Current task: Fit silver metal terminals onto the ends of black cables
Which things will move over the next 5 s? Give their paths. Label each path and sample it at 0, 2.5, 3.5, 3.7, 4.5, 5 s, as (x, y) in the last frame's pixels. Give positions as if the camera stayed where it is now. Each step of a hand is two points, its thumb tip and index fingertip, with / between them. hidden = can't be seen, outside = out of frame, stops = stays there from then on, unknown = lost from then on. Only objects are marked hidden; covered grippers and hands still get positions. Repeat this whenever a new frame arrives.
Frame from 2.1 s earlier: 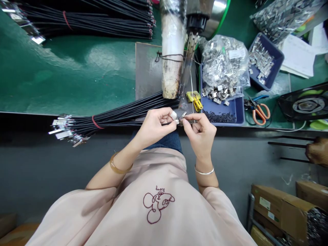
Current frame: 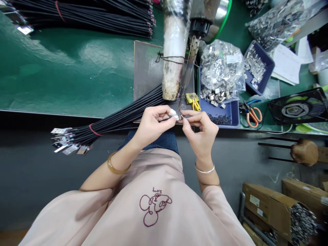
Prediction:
bundle of black cables with red band: (117, 120) (114, 113) (118, 95) (117, 97) (117, 97) (113, 95)
thin solder wire: (194, 104) (186, 122) (187, 112) (214, 119) hidden hidden
left hand: (179, 119)/(177, 120) (121, 117)/(118, 100) (134, 105)/(135, 97) (152, 123)/(152, 120) (138, 126)/(145, 124) (134, 126)/(138, 124)
right hand: (184, 120)/(185, 123) (78, 144)/(80, 135) (191, 130)/(188, 133) (206, 138)/(204, 141) (219, 106)/(218, 108) (217, 107)/(218, 110)

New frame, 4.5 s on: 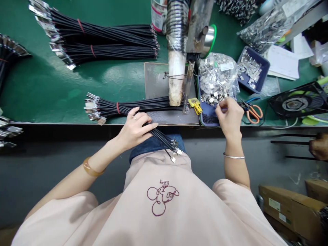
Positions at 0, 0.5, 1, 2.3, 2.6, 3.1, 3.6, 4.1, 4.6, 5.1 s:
silver metal terminal: hidden (216, 105) (215, 104) (183, 119) (183, 119) (184, 119) (187, 117) (185, 118) (184, 116) (183, 115)
left hand: (151, 129)/(156, 127) (149, 128)/(152, 127) (165, 118)/(165, 118) (182, 124)/(178, 129) (181, 125)/(177, 131) (177, 132)/(177, 135) (181, 119)/(182, 121) (181, 121)/(181, 123) (181, 119)/(181, 122) (181, 116)/(180, 122)
right hand: (219, 107)/(218, 108) (217, 108)/(218, 110) (218, 107)/(218, 108) (185, 122)/(183, 122) (186, 123)/(183, 123) (189, 123)/(187, 124) (192, 122)/(190, 122) (191, 124)/(189, 123) (188, 123)/(188, 124) (187, 122)/(186, 124)

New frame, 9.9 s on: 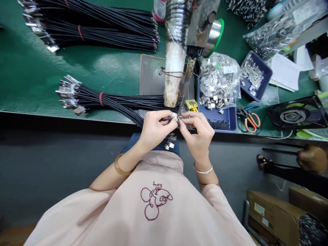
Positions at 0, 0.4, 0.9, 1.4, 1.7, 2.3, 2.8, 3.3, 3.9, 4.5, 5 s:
silver metal terminal: (180, 118) (180, 121) (182, 131) (179, 123) (179, 123) (172, 137) (172, 138) (181, 115) (179, 117) (179, 119) (180, 121)
thin solder wire: (190, 108) (189, 111) (188, 115) (193, 112) (192, 113) hidden hidden (190, 108) hidden hidden hidden
left hand: (175, 121)/(177, 123) (174, 124)/(176, 126) (173, 132)/(174, 133) (171, 126)/(168, 136) (171, 127)/(170, 134) (166, 141)/(165, 144) (168, 138)/(166, 143) (172, 125)/(171, 128) (172, 127)/(170, 129) (171, 127)/(169, 129) (171, 128)/(169, 132)
right hand: (182, 122)/(180, 125) (182, 126)/(180, 130) (181, 135)/(181, 136) (183, 128)/(183, 127) (175, 127)/(176, 127) (211, 118)/(212, 120) (213, 119)/(214, 120) (187, 124)/(186, 125) (182, 121)/(181, 126) (182, 122)/(180, 128) (177, 124)/(180, 132)

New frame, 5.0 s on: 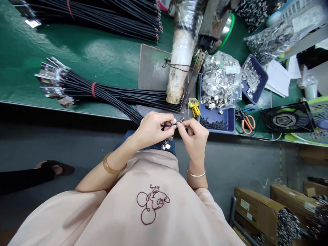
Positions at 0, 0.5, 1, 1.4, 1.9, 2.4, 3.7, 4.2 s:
silver metal terminal: (181, 120) (181, 124) (179, 123) (180, 121) (180, 119) (181, 118) (175, 141) hidden
thin solder wire: hidden hidden hidden hidden (194, 106) (194, 105) (226, 124) hidden
left hand: (171, 127)/(169, 130) (174, 126)/(170, 132) (174, 122)/(174, 127) (175, 121)/(172, 127) (175, 122)/(174, 127) (174, 120)/(176, 124) (171, 135)/(171, 137) (161, 103)/(160, 109)
right hand: (178, 123)/(180, 130) (189, 126)/(189, 126) (185, 130)/(188, 122) (206, 131)/(207, 123) (183, 122)/(181, 124) (184, 121)/(184, 125) (232, 134)/(237, 124) (219, 114)/(218, 115)

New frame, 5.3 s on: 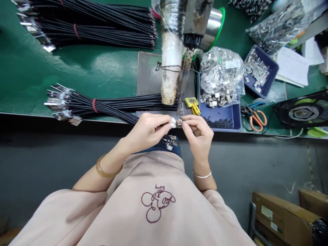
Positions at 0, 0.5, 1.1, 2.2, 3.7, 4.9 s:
silver metal terminal: (180, 122) (176, 123) (175, 127) (180, 118) stops
left hand: (173, 124)/(170, 131) (172, 125)/(165, 136) (171, 130)/(165, 137) (172, 121)/(171, 126) (174, 117)/(172, 124) (172, 118)/(176, 122)
right hand: (183, 124)/(181, 125) (178, 127)/(175, 125) (177, 131)/(174, 130) (184, 124)/(185, 124) (178, 125)/(176, 125) (180, 119)/(178, 122)

